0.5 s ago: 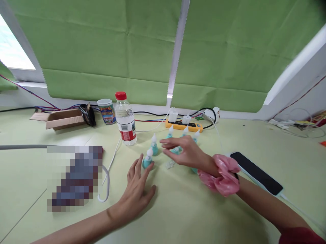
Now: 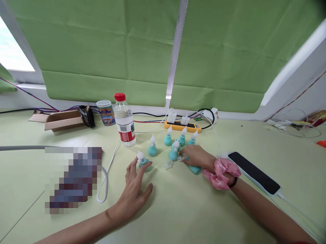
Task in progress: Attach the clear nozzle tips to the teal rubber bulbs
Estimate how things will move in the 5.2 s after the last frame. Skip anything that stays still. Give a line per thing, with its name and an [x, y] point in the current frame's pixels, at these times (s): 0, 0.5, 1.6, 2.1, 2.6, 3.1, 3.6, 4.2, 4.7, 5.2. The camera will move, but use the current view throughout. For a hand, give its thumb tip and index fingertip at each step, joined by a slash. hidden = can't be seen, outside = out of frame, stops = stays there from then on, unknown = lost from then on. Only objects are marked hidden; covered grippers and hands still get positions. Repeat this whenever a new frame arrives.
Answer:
teal bulb with nozzle: [174, 152] [174, 152] [206, 147] [200, 152] stops
clear plastic connector tube: [170, 165] [170, 165] [171, 172] [168, 184] [168, 186] [169, 188] [168, 187] [166, 186] [165, 181] [166, 180]
clear nozzle tip: [180, 159] [180, 163] [179, 181] stops
left hand: [148, 183]/[153, 165] [150, 199]/[166, 190] [169, 174]/[173, 168] [167, 187]/[173, 183] [167, 191]/[173, 186] [167, 191]/[172, 186] [167, 192]/[172, 187] [166, 189]/[172, 185] [164, 184]/[165, 182] [165, 184]/[166, 181]
right hand: [185, 160]/[181, 157] [182, 164]/[185, 163] [206, 145]/[212, 147] [195, 137]/[197, 132] [173, 151]/[170, 148] [173, 152]/[171, 154] [172, 151]/[169, 150] [184, 145]/[180, 145] [180, 160]/[180, 161] [178, 160]/[176, 163]

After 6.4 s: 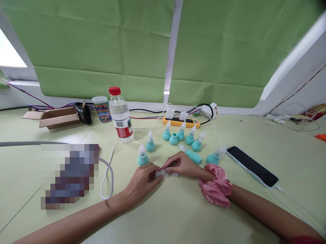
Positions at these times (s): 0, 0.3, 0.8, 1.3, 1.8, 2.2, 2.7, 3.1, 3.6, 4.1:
right hand: [166, 171]/[162, 169] [165, 171]/[163, 166] [165, 172]/[163, 168] [165, 173]/[163, 169] [167, 176]/[162, 174] [166, 174]/[161, 172] [165, 176]/[161, 176] [165, 180]/[161, 181] [166, 176]/[162, 173] [173, 149]/[172, 139]

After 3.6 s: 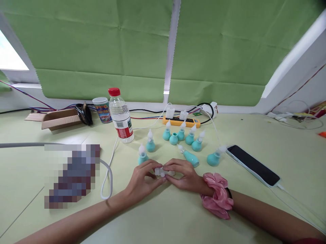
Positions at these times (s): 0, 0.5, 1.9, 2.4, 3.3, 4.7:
teal rubber bulb: [174, 139] [174, 139] [156, 182] [153, 180] [151, 176] [153, 182]
clear plastic connector tube: [160, 172] [158, 171] [158, 170] [163, 175] [159, 172] [160, 181]
left hand: [164, 177]/[164, 170] [162, 172]/[163, 167] [158, 172]/[163, 171] [158, 180]/[155, 185] [157, 175]/[154, 182] [163, 187]/[154, 189]
right hand: [166, 175]/[162, 173] [173, 148]/[171, 139] [162, 176]/[158, 167] [168, 179]/[162, 174] [160, 173]/[161, 179] [164, 186]/[161, 181]

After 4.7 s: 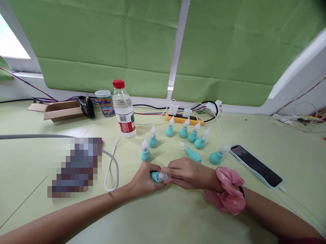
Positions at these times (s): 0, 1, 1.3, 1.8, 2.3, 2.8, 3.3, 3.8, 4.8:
clear nozzle tip: [145, 144] [145, 144] [145, 144] [145, 144] [145, 144] [145, 144] [145, 144] [145, 144] [169, 165]
teal rubber bulb: [155, 177] [154, 174] [155, 174] [154, 176] [155, 179] [153, 174] [170, 139] [168, 141] [168, 139]
clear plastic connector tube: [162, 177] [163, 168] [167, 168] [167, 171] [165, 173] [163, 167] [173, 134] [170, 135] [169, 133]
clear nozzle tip: hidden [172, 167] [175, 167] [174, 169] [173, 169] [170, 162] [176, 130] [172, 130] [170, 128]
left hand: [165, 182]/[155, 184] [164, 170]/[165, 171] [167, 173]/[167, 171] [169, 174]/[168, 178] [167, 176]/[168, 175] [166, 169]/[168, 170] [158, 172]/[160, 164] [152, 149]/[152, 130] [164, 169]/[166, 162]
right hand: [167, 182]/[164, 176] [174, 170]/[164, 153] [176, 172]/[173, 169] [176, 180]/[172, 172] [173, 180]/[170, 174] [167, 170]/[163, 167] [171, 133]/[177, 136] [167, 137]/[175, 139] [171, 163]/[171, 166]

